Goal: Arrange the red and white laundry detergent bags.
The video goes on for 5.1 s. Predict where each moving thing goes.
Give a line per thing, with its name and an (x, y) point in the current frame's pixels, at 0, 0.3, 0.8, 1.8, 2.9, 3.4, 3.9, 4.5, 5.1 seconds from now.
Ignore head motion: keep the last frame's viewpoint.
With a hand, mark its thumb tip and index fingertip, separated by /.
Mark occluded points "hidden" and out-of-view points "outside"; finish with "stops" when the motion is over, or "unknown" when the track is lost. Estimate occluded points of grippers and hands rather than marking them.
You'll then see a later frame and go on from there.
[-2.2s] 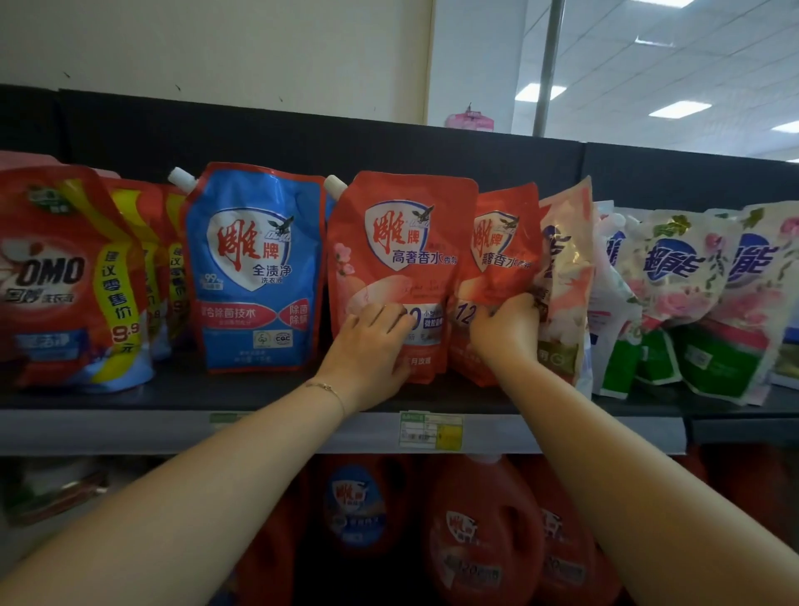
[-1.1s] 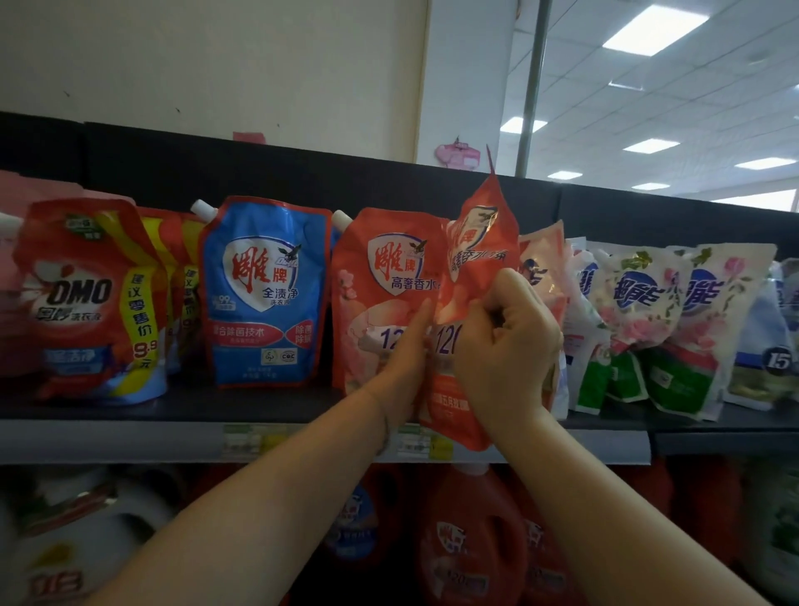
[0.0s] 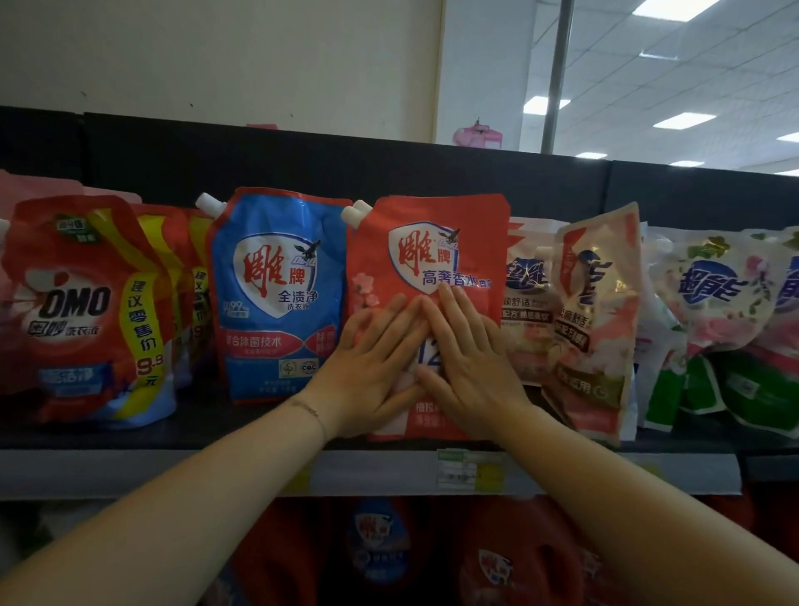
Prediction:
white and pink Chaoneng pouch: (594, 325) (594, 325) (594, 325) (607, 322) (617, 322) (582, 319) (550, 311) (567, 309) (557, 304)
white and green rose-print pouch: (659, 337) (659, 337) (659, 337) (669, 315) (692, 333) stops
left hand: (428, 380)/(426, 311) (426, 366)/(424, 305) (446, 371)/(442, 331) (644, 408)/(566, 331) (644, 410)/(591, 340) (621, 394)/(562, 333) (589, 386)/(540, 322) (573, 376)/(558, 302) (578, 372)/(554, 296)
right hand: (416, 357)/(431, 294) (415, 344)/(426, 292) (461, 375)/(462, 339) (614, 382)/(591, 344) (619, 394)/(603, 364) (592, 389)/(571, 370) (571, 364)/(554, 345) (593, 340)/(628, 291) (549, 350)/(557, 294)

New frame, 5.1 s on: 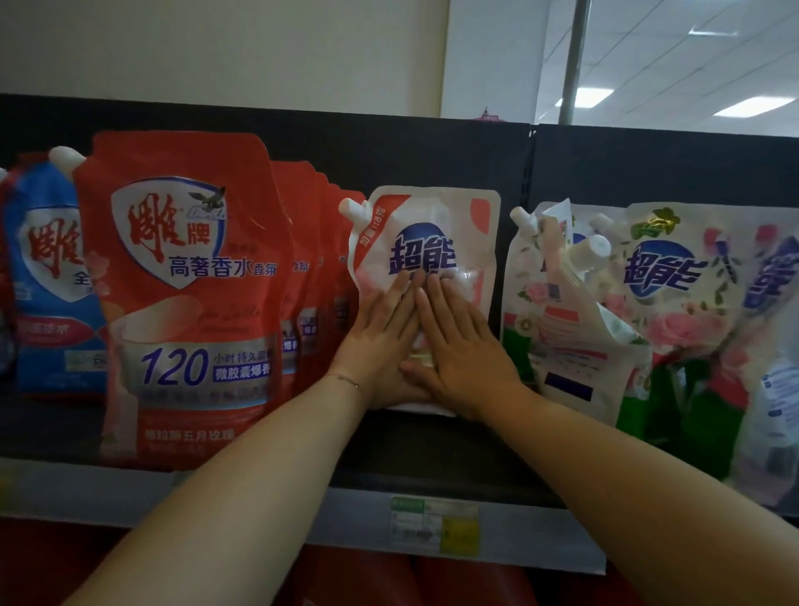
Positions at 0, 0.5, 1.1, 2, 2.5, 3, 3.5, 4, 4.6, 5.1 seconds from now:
white and green rose-print pouch: (584, 331) (584, 331) (584, 331) (590, 325) (557, 314) (560, 313) (555, 310) (549, 314) (636, 317) (628, 305)
white and green rose-print pouch: (668, 306) (668, 306) (668, 306) (668, 306) (670, 308) (669, 305) (669, 317) (644, 304) hidden hidden
left hand: (448, 384)/(427, 288) (439, 372)/(421, 283) (467, 386)/(456, 302) (682, 359)/(547, 321) (559, 340)/(549, 314) (569, 388)/(506, 345) (540, 390)/(522, 357) (519, 398)/(503, 359) (575, 395)/(570, 363) (575, 369)/(535, 332)
right hand: (401, 353)/(422, 284) (400, 345)/(419, 284) (453, 379)/(459, 366) (648, 430)/(638, 412) (598, 362)/(687, 355) (635, 375)/(707, 349) (646, 346)/(694, 330) (604, 345)/(604, 330) (595, 427)/(643, 318) (600, 402)/(606, 319)

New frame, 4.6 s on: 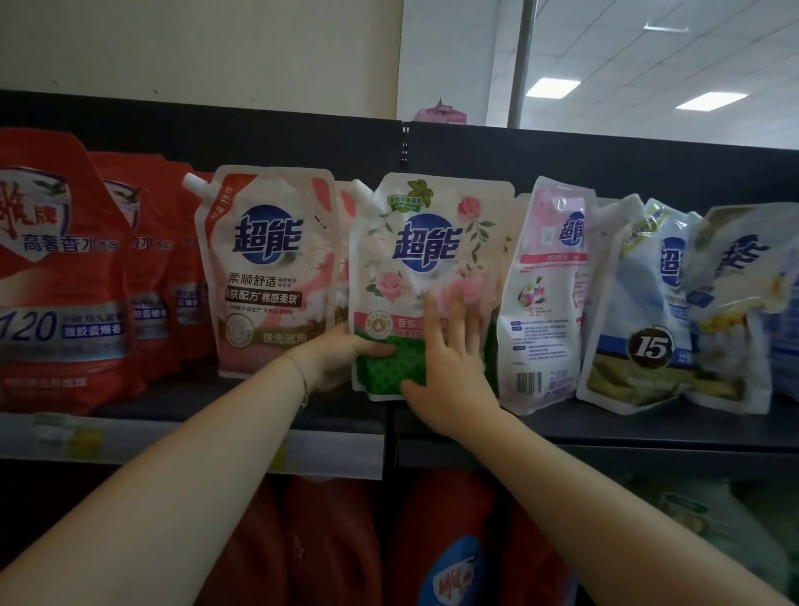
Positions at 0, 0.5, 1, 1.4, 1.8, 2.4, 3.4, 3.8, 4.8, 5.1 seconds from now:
white and green rose-print pouch: (427, 285) (449, 278) (446, 280) (440, 280) (523, 288) stops
white and green rose-print pouch: (544, 295) (544, 295) (544, 295) (545, 287) (575, 292) (503, 276) (441, 290) (442, 288) (432, 295) (432, 295)
white, blue and gold Chaoneng pouch: (643, 305) (643, 305) (643, 305) (643, 305) (643, 305) (643, 305) (643, 305) (643, 305) (643, 305) (659, 301)
left hand: (397, 351)/(404, 327) (419, 333)/(394, 304) (413, 334)/(374, 304) (447, 353)/(444, 351) (471, 345)/(463, 373) (449, 305)/(493, 341) (423, 386)/(372, 319) (423, 391)/(393, 347) (570, 369)/(570, 356) (575, 364)/(555, 337)
right hand: (403, 375)/(436, 286) (438, 361)/(441, 291) (441, 347)/(440, 327) (490, 329)/(504, 353) (521, 314)/(526, 350) (489, 326)/(525, 380) (439, 387)/(510, 304) (441, 381)/(486, 305) (555, 380)/(544, 346) (581, 371)/(572, 355)

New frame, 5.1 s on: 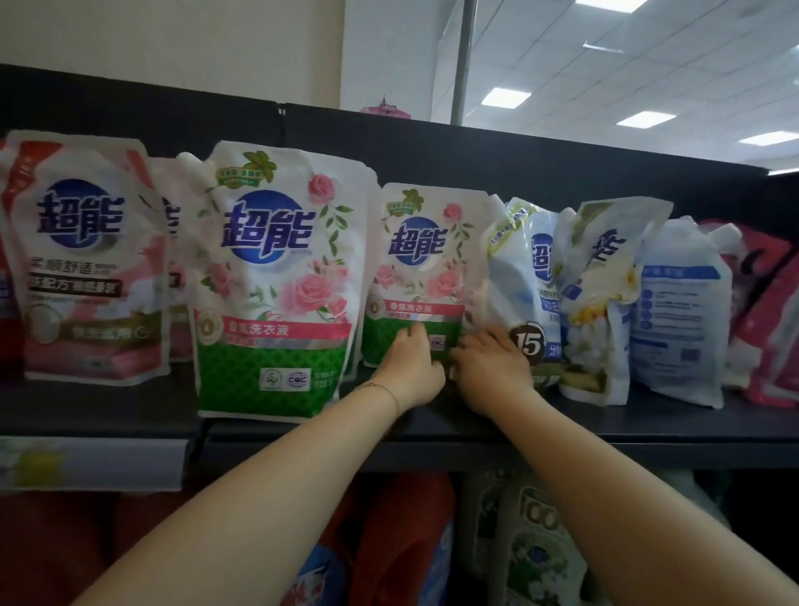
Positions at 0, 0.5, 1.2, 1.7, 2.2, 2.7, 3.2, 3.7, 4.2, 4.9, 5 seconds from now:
white, blue and gold Chaoneng pouch: (524, 294) (538, 294) (541, 294) (536, 296) (535, 291) (546, 293) (538, 290) (541, 290) (542, 288) hidden hidden
white, blue and gold Chaoneng pouch: (603, 300) (603, 300) (603, 300) (603, 300) (603, 300) (603, 300) (618, 300) (618, 299) (676, 304) (530, 297) (527, 297)
left hand: (437, 358)/(425, 331) (440, 357)/(419, 334) (506, 374)/(460, 339) (573, 347)/(501, 304) (527, 340)/(517, 308) (541, 342)/(508, 271) (558, 382)/(573, 324) (554, 376)/(553, 310) (604, 312)/(559, 312) (544, 301)/(484, 306) (549, 306)/(480, 297)
right hand: (450, 365)/(446, 349) (487, 353)/(482, 344) (530, 354)/(533, 355) (570, 338)/(573, 330) (528, 369)/(532, 354) (568, 334)/(578, 348) (622, 344)/(674, 338) (647, 313)/(671, 307) (759, 325)/(739, 352) (604, 314)/(597, 318) (601, 309)/(588, 310)

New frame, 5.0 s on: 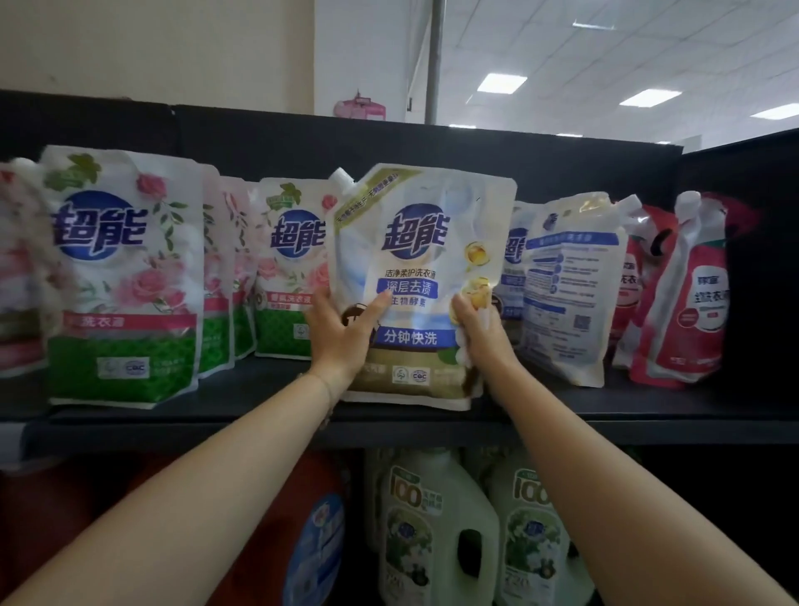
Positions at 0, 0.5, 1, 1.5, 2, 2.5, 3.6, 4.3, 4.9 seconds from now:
white, blue and gold Chaoneng pouch: (416, 285) (421, 288) (430, 284) stops
white, blue and gold Chaoneng pouch: (572, 287) (572, 287) (572, 287) (578, 277) (576, 280) (541, 285) stops
pink-red and white Jiajiayi pouch: (687, 292) (687, 292) (687, 292) (687, 292) (687, 292) (687, 292) (687, 292) (685, 287) (637, 284)
left hand: (390, 292)/(345, 286) (402, 318)/(365, 293) (418, 310)/(347, 282) (468, 353)/(485, 331) (622, 328)/(550, 307) (512, 273)/(524, 293) (507, 326)/(499, 306) (672, 306)/(648, 312) (619, 340)/(617, 268)
right hand: (444, 294)/(447, 295) (468, 299)/(444, 302) (481, 291)/(477, 318) (535, 331)/(540, 338) (571, 364)/(594, 331) (565, 320)/(563, 320) (553, 341)/(554, 322) (687, 332)/(726, 310) (641, 322)/(647, 306)

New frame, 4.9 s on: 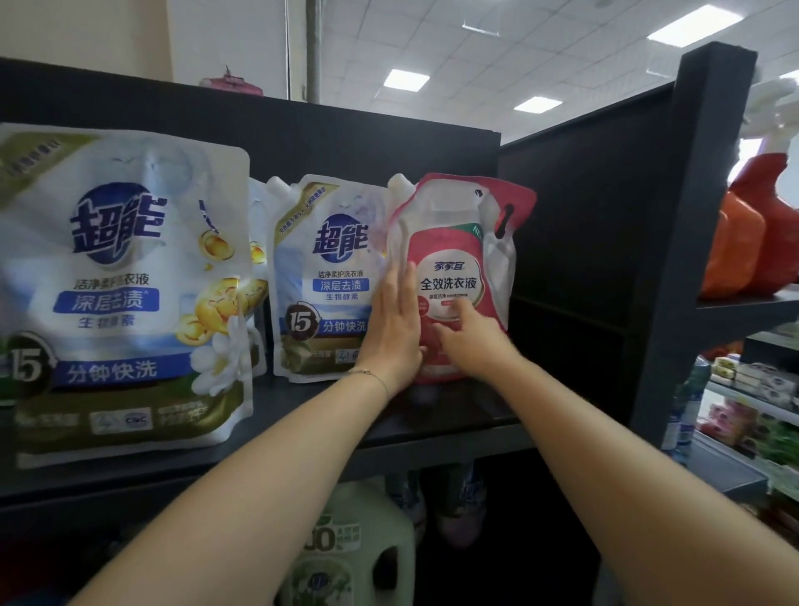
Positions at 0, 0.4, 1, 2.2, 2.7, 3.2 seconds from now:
left hand: (423, 341)/(410, 261) (370, 349)/(375, 307) outside outside outside outside
right hand: (437, 321)/(450, 302) (369, 321)/(374, 315) outside/(6, 392) outside outside outside

